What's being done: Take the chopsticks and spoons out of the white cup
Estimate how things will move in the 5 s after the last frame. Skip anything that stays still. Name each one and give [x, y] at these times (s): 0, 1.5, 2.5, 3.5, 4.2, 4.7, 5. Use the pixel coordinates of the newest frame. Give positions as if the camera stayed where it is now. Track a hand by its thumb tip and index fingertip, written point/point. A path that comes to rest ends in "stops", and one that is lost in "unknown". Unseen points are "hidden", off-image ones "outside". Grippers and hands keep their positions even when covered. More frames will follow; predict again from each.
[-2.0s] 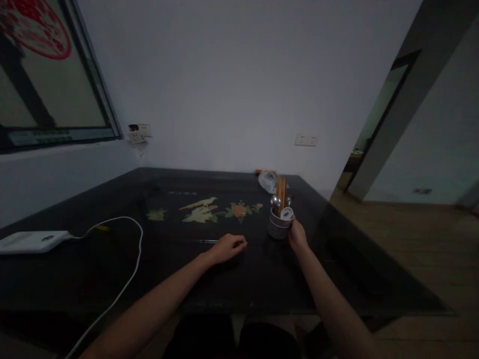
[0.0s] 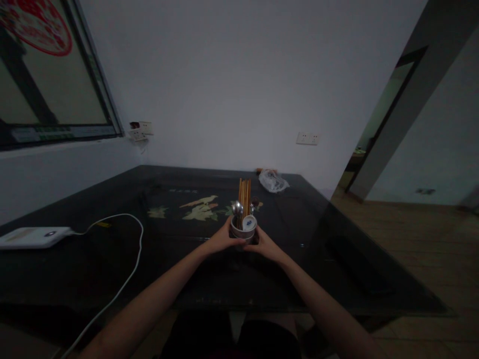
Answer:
bunch of chopsticks with white and metal spoons: [242, 214] [243, 214] [247, 216] [231, 198] [192, 190] [181, 211] [177, 213]
left hand: [246, 242]/[242, 216] [249, 221]/[245, 214] [249, 227]/[251, 224] [234, 196]/[239, 202] [197, 187]/[200, 188] [183, 215]/[182, 212] [179, 217]/[178, 217]

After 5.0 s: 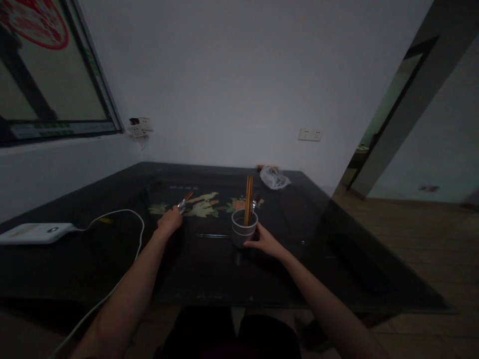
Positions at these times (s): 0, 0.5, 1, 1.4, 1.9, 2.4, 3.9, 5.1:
bunch of chopsticks with white and metal spoons: [178, 209] [181, 211] [182, 214] [182, 216] [181, 219] stops
left hand: [180, 214]/[179, 214] [181, 215]/[180, 211] [191, 216]/[180, 208] [189, 213]/[180, 209] [181, 214]/[179, 212] stops

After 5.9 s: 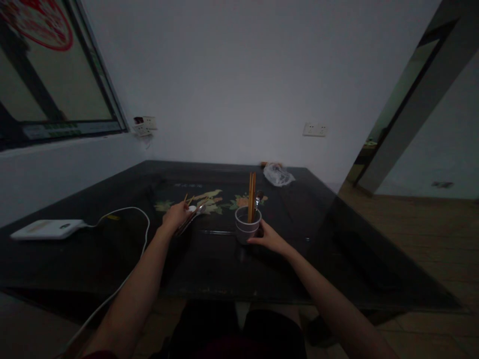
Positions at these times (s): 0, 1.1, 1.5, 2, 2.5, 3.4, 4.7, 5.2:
bunch of chopsticks with a metal spoon: [252, 201] [252, 201] [252, 201] [253, 201] [254, 201] [253, 201] [214, 172] [169, 202]

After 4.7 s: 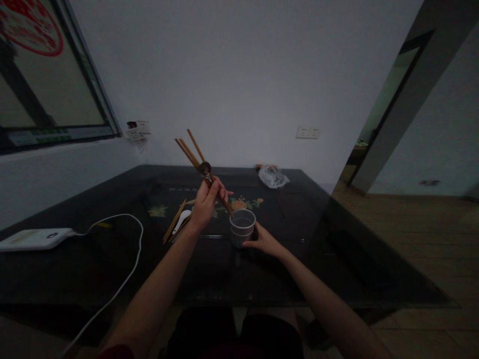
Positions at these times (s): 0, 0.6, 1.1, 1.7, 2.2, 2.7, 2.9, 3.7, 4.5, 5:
bunch of chopsticks with a metal spoon: [207, 177] [163, 207] [170, 215] stops
left hand: [219, 182]/[221, 187] [170, 205]/[169, 208] [175, 214]/[172, 216] [174, 215]/[171, 215] [172, 213]/[171, 211] [173, 215]/[169, 211] [174, 215]/[168, 210] [173, 214]/[169, 216] [169, 213]/[167, 216] [175, 215]/[169, 216]

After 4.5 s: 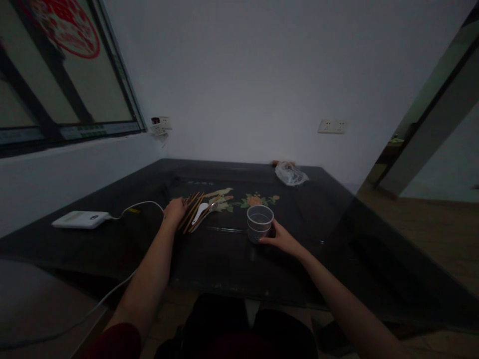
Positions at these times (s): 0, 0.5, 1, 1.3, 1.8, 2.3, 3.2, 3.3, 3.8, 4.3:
white cup: [260, 224] [260, 224] [260, 224] [260, 224] [260, 224] [258, 224] [213, 195] [198, 191] [173, 197] [175, 197]
left hand: [187, 205]/[185, 207] [193, 207]/[188, 207] [194, 210]/[188, 206] [197, 210]/[192, 206] [221, 204]/[221, 200] [260, 243]/[257, 215] [219, 207]/[212, 192] [205, 203]/[198, 191] [182, 204]/[171, 198] [184, 205]/[172, 198]
right hand: [259, 241]/[260, 214] [259, 241]/[260, 215] [260, 241]/[259, 214] [259, 241]/[260, 215] [259, 241]/[260, 214] [258, 243]/[260, 215] [221, 213]/[223, 193] [207, 209]/[208, 190] [186, 207]/[182, 196] [182, 219]/[188, 211]

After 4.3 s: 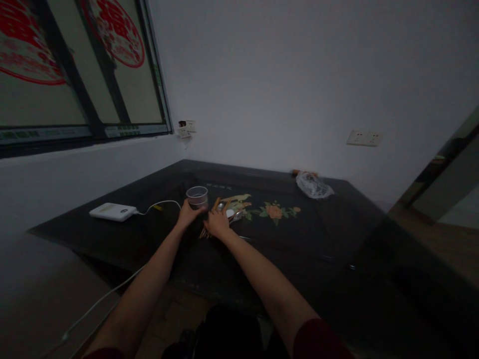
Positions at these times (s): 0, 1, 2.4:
bunch of chopsticks with a metal spoon: [212, 214] [212, 214] [223, 217]
left hand: [205, 208]/[195, 200] [208, 204]/[201, 191] [227, 226]/[231, 217]
right hand: [203, 222]/[208, 215] [223, 221]/[222, 213] [235, 229]/[233, 226]

